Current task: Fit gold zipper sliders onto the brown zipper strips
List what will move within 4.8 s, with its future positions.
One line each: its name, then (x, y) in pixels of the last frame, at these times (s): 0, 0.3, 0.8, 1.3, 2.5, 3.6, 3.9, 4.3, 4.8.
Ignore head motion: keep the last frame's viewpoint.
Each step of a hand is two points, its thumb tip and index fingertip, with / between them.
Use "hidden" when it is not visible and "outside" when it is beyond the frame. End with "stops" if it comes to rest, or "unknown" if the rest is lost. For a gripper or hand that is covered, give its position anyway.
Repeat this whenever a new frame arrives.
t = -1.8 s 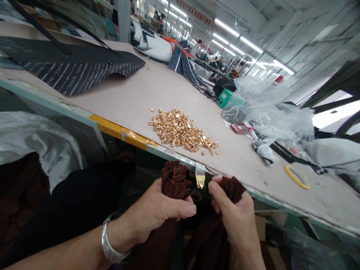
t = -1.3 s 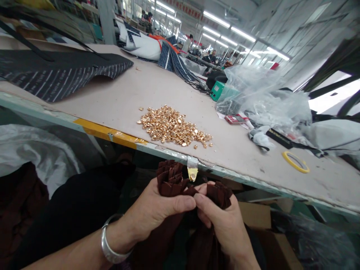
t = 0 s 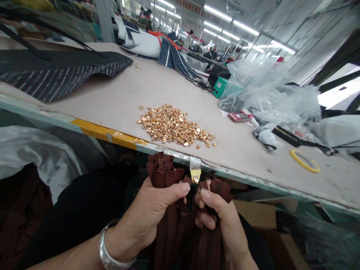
bundle of brown zipper strips: (168, 195) (170, 193) (171, 191) (173, 191) (174, 188) (163, 199) (167, 203) (171, 202) (172, 201)
bundle of brown zipper strips with gold sliders: (214, 216) (214, 214) (212, 211) (211, 209) (213, 194) (216, 183) (216, 206) (215, 207) (218, 204)
left hand: (193, 184)/(188, 186) (198, 186)/(192, 183) (199, 184)/(196, 181) (200, 181)/(196, 183) (197, 187)/(196, 166) (188, 187)/(184, 191) (194, 191)/(189, 195) (198, 187)/(195, 188) (198, 185)/(194, 188)
right hand: (203, 190)/(204, 203) (201, 187)/(205, 197) (201, 185)/(204, 195) (198, 182)/(199, 192) (190, 166)/(195, 178) (200, 154)/(208, 168) (195, 195)/(192, 194) (198, 190)/(192, 181) (205, 183)/(203, 176)

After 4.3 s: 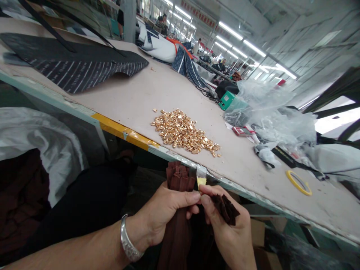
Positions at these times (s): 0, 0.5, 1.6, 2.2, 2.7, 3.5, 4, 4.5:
bundle of brown zipper strips with gold sliders: (220, 216) (222, 214) (217, 216) (220, 220) (224, 226) (225, 229) (219, 226) (218, 223)
left hand: (206, 195)/(202, 196) (205, 193)/(201, 195) (199, 196)/(197, 193) (202, 210)/(199, 205) (204, 204)/(196, 206) (204, 202)/(194, 205) (202, 195)/(194, 204) (204, 194)/(200, 202)
right hand: (204, 198)/(199, 189) (210, 192)/(208, 185) (201, 196)/(200, 188) (203, 193)/(205, 185) (209, 200)/(206, 207) (203, 206)/(206, 206) (210, 198)/(210, 213) (208, 194)/(206, 211)

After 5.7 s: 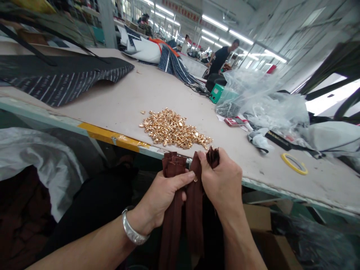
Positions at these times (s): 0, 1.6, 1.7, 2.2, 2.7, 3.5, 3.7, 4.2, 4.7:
bundle of brown zipper strips: (173, 199) (168, 183) (168, 192) (164, 200) (164, 200) (175, 202) (169, 202) (171, 204) (173, 203)
bundle of brown zipper strips with gold sliders: (211, 195) (211, 201) (211, 206) (204, 204) (204, 197) (215, 215) (220, 214) (216, 220) (214, 212)
left hand: (195, 174)/(190, 177) (190, 186)/(187, 191) (189, 190)/(186, 192) (186, 196)/(185, 196) (188, 198)/(183, 196) (201, 224)/(196, 208) (196, 211)/(188, 198) (194, 192)/(190, 200) (196, 188)/(190, 196)
right hand: (199, 154)/(206, 165) (199, 183)/(197, 187) (203, 189)/(197, 180) (192, 188)/(191, 186) (190, 183)/(195, 173) (187, 204)/(193, 213) (202, 194)/(204, 202) (199, 206)/(196, 206) (196, 196)/(197, 200)

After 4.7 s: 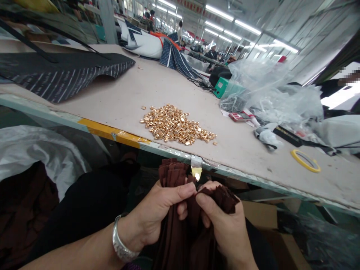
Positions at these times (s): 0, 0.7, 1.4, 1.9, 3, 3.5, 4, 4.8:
bundle of brown zipper strips: (173, 201) (171, 195) (172, 193) (172, 192) (175, 193) (175, 193) (172, 199) (166, 197)
bundle of brown zipper strips with gold sliders: (217, 211) (217, 211) (213, 208) (212, 207) (215, 189) (225, 201) (242, 178) (213, 200)
gold zipper slider: (197, 176) (197, 176) (197, 176) (197, 176) hidden (219, 198) hidden hidden
left hand: (198, 185)/(191, 194) (196, 185)/(192, 194) (197, 181)/(196, 188) (197, 178)/(195, 187) (200, 169)/(195, 174) (203, 191)/(197, 195) (196, 198)/(194, 192) (191, 194)/(189, 192)
right hand: (198, 194)/(198, 198) (201, 182)/(203, 199) (200, 179)/(199, 191) (199, 177)/(199, 193) (203, 146)/(209, 157) (209, 172)/(209, 181) (211, 143)/(217, 147) (199, 179)/(198, 172)

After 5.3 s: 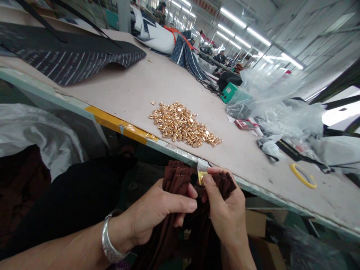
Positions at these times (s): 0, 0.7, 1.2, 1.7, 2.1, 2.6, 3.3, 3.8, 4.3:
bundle of brown zipper strips: (173, 201) (179, 207) (182, 204) (186, 202) (178, 210) (177, 205) (178, 195) (181, 194) (181, 193)
bundle of brown zipper strips with gold sliders: (215, 202) (222, 222) (230, 226) (238, 230) (229, 233) (222, 223) (218, 216) (218, 213) (218, 212)
left hand: (198, 205)/(195, 198) (199, 218)/(195, 214) unknown
right hand: (206, 176)/(207, 174) (203, 205)/(207, 209) unknown

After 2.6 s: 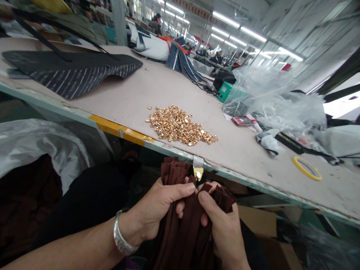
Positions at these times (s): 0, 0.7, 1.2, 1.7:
bundle of brown zipper strips: (173, 199) (174, 190) (177, 189) (177, 188)
bundle of brown zipper strips with gold sliders: (217, 214) (213, 208) (212, 206) (213, 204)
left hand: (195, 185)/(190, 196) (197, 183)/(192, 191) (200, 179)/(198, 186) (200, 174)/(193, 186)
right hand: (202, 190)/(202, 201) (202, 183)/(204, 194) (203, 180)/(203, 192) (202, 176)/(201, 188)

